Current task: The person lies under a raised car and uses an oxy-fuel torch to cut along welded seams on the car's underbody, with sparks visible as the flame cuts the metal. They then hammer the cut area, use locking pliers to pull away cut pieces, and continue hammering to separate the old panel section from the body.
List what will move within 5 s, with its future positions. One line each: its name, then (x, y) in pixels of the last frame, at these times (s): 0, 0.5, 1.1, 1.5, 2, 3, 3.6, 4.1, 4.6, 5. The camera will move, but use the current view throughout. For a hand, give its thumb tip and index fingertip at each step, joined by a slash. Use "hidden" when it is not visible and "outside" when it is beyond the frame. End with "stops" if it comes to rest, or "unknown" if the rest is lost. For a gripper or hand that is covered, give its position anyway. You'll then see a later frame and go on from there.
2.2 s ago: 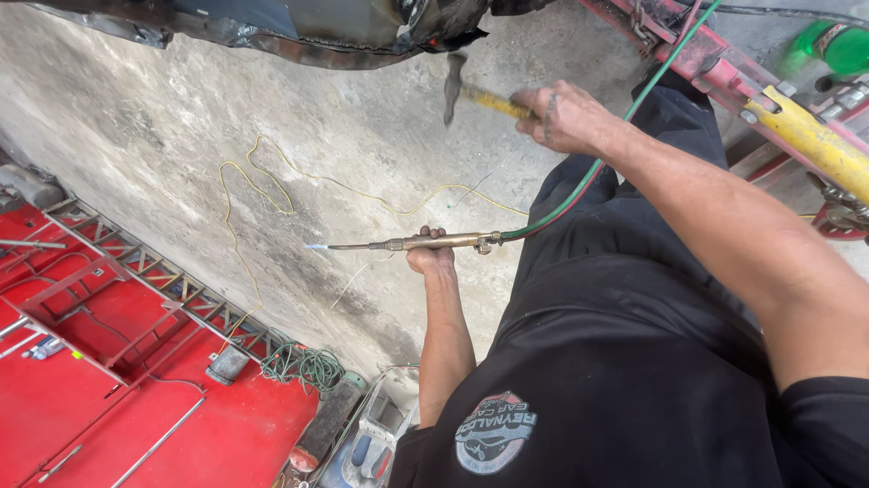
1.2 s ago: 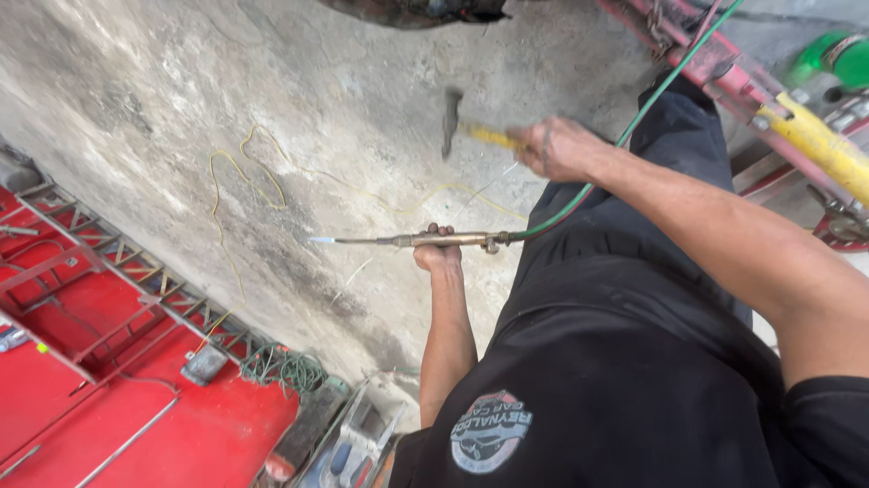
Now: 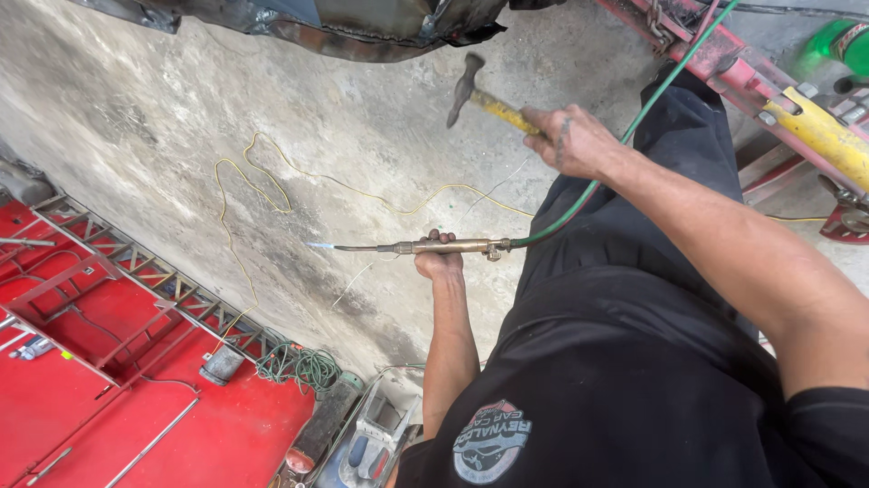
yellow-handled hammer: (500, 110) (558, 76) (531, 60) (529, 64) (579, 62) (522, 105) (557, 50) (577, 38) (588, 30) (567, 36)
thin metal filler wire: (471, 207) (470, 211) (474, 210) (471, 211) (477, 208) (484, 218) (378, 256) (374, 254) stops
right hand: (531, 142)/(525, 115) (563, 122)/(563, 92) (537, 102)/(551, 59) (536, 108)/(548, 69) (574, 97)/(579, 82) (532, 123)/(525, 97) (558, 69)/(550, 77) (575, 54)/(563, 50) (588, 47)/(580, 38) (570, 53)/(562, 63)

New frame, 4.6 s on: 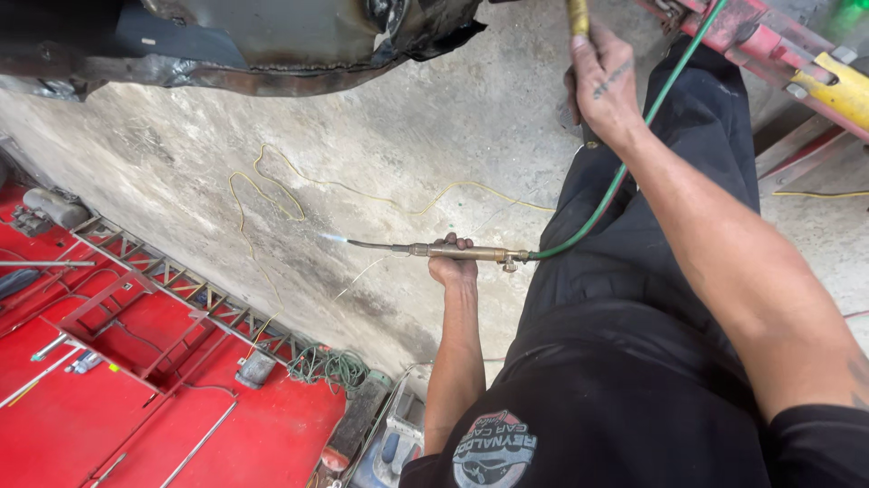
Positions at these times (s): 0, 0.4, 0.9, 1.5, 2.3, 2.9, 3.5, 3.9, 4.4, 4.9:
brass oxy-fuel torch: (443, 251) (441, 250) (442, 251) (444, 247) (447, 261) (448, 259) (448, 254) (449, 253) (448, 246) (452, 227)
yellow-handled hammer: (578, 18) (554, 27) (593, 23) (554, 77) (521, 84) (504, 105) (495, 155) (494, 134) (483, 125) (511, 108)
thin metal filler wire: (377, 263) (373, 263) (376, 262) (377, 261) (386, 274) (384, 270) (490, 221) (490, 223) (495, 212) (496, 193)
left hand: (438, 242)/(441, 241) (435, 240)/(439, 239) (437, 240)/(440, 236) (438, 238)/(441, 237) (441, 252)/(444, 251) (442, 250)/(445, 250) (442, 245)/(444, 244) (442, 242)/(446, 242) (440, 236)/(444, 233) (441, 218)/(447, 215)
right hand: (579, 38)/(571, 27) (558, 47)/(553, 57) (590, 41)/(583, 30) (563, 113)/(556, 83) (542, 111)/(542, 97) (530, 138)/(524, 116) (533, 161)/(515, 136) (531, 161)/(517, 135) (522, 148)/(507, 120) (548, 125)/(531, 95)

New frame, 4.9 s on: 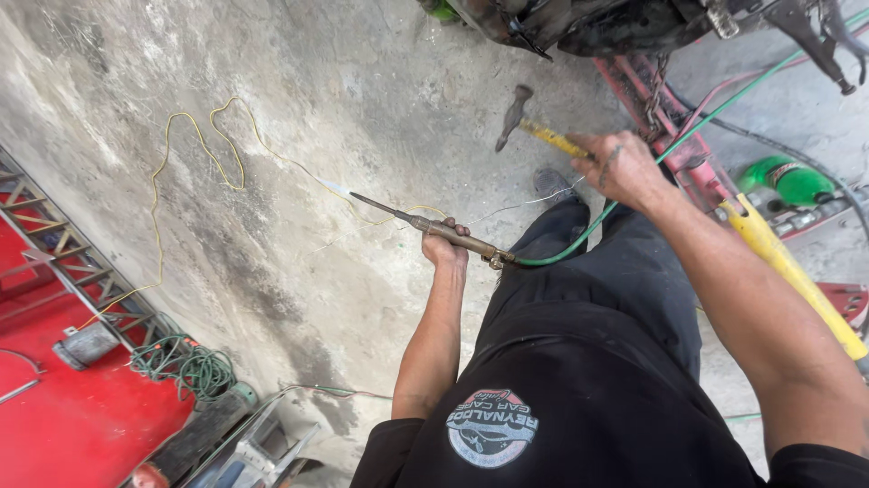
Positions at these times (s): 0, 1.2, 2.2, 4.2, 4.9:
brass oxy-fuel torch: (437, 230) (422, 248) (418, 247) (429, 215) (416, 199)
yellow-handled hammer: (550, 137) (510, 171) (544, 131) hidden hidden
thin metal filler wire: (489, 214) (483, 219) (361, 243) (336, 206) (502, 180)
left hand: (430, 219)/(438, 218) (417, 236)/(421, 236) (414, 236)/(418, 235) (424, 200)/(435, 204) (410, 169)/(432, 177)
right hand: (575, 161)/(570, 133) (537, 194)/(531, 171) (578, 166)/(574, 147) (729, 44)/(771, 1) (565, 237)/(565, 193)

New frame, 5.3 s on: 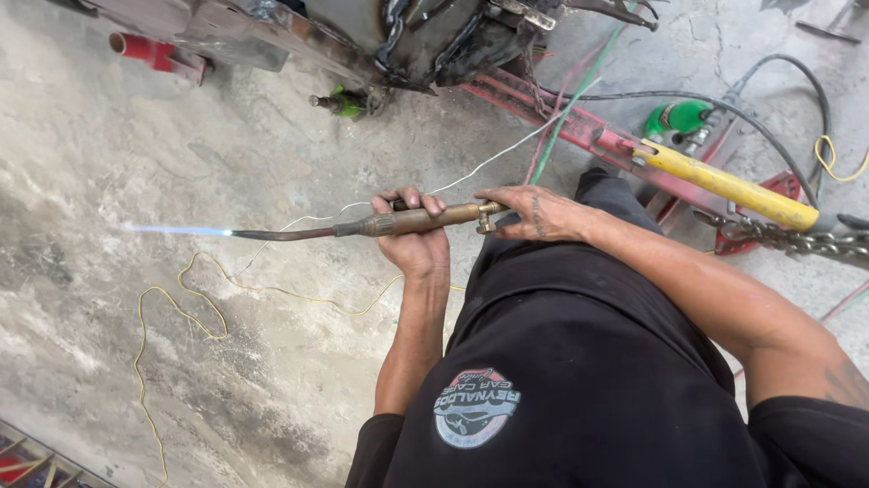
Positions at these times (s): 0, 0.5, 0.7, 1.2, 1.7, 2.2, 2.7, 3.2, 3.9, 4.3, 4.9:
brass oxy-fuel torch: (380, 225) (462, 195) (482, 195) (506, 198) (563, 128) (577, 104) (592, 86) (596, 88) (550, 102) (510, 95) (504, 97)
thin metal filler wire: (441, 188) (522, 168) (536, 167) (538, 169) (443, 215) (422, 183) (520, 155) (565, 150) (561, 155) (522, 151) (529, 146)
left hand: (372, 202)/(395, 198) (453, 176)/(474, 175) (472, 182)/(491, 179) (479, 188)/(493, 183) (439, 225)/(444, 220) (432, 201)/(433, 193) (537, 157)/(541, 150) (567, 137)/(573, 134) (573, 144)/(579, 141) (558, 148)/(561, 144) (547, 145)/(553, 144)
right hand: (497, 238)/(473, 191) (567, 224)/(534, 193) (596, 217)/(561, 191) (632, 218)/(591, 189) (667, 194)/(634, 164) (655, 188)/(633, 126) (676, 169)/(652, 111) (690, 145)/(653, 99) (651, 157)/(615, 114) (590, 140)/(558, 111) (581, 137)/(549, 106)

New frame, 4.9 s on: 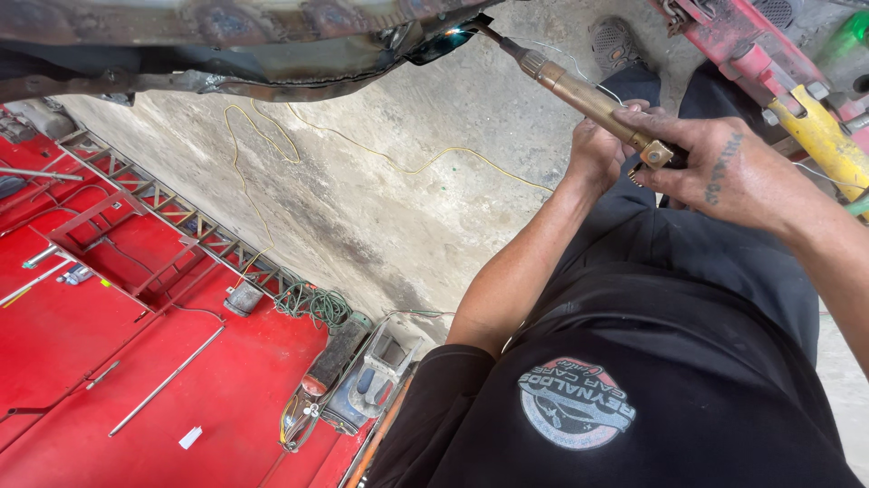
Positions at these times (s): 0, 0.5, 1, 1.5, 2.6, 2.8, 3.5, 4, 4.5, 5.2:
brass oxy-fuel torch: (563, 85) (570, 84) (578, 88) (617, 81) (564, 76) (561, 70) (621, 17) (698, 54) (628, 82) (711, 105)
thin metal filler wire: (611, 95) (615, 107) (616, 106) (614, 122) (673, 202) (626, 173) (618, 132) (549, 129) (506, 128) (433, 140)
left hand: (633, 101)/(645, 98) (643, 124)/(649, 119) (649, 127)/(658, 124) (647, 125)/(662, 130) (584, 150)/(588, 142) (579, 148)/(584, 139) (537, 146)/(540, 134) (467, 159)/(470, 151) (428, 164)/(434, 156) (433, 165)/(439, 154)
right hand: (638, 177)/(621, 109) (629, 169)/(617, 107) (628, 166)/(620, 102) (683, 169)/(673, 102) (616, 167)/(609, 104) (612, 169)/(604, 104) (657, 148)/(646, 78) (694, 209)/(712, 132) (623, 230)/(633, 166) (663, 243)/(709, 189)

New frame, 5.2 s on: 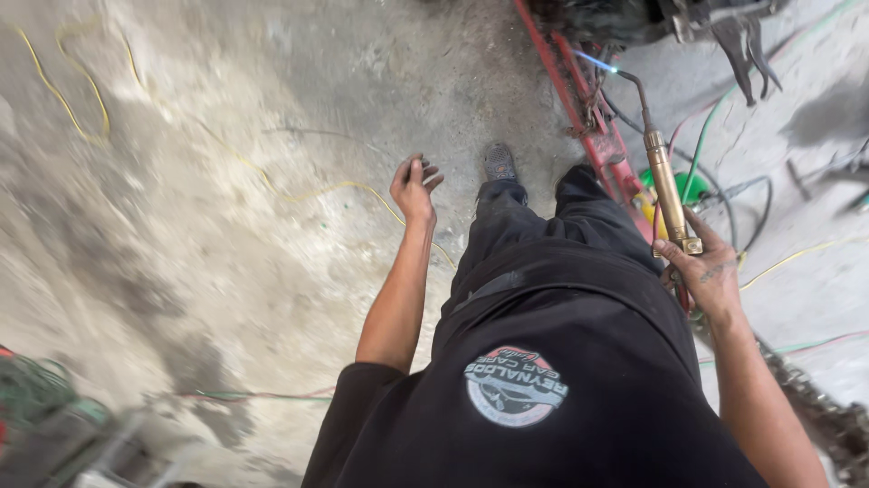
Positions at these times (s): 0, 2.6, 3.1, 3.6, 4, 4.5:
brass oxy-fuel torch: (660, 165) outside outside hidden hidden hidden
thin metal filler wire: (380, 150) outside outside hidden hidden hidden
locking C-clamp pliers: hidden outside outside (701, 159) (520, 209) (453, 138)
left hand: (416, 156)/(421, 150) (507, 254)/(499, 247) (478, 246)/(471, 237) (437, 245)/(440, 246) (464, 286)/(476, 277) (473, 140)/(486, 150)

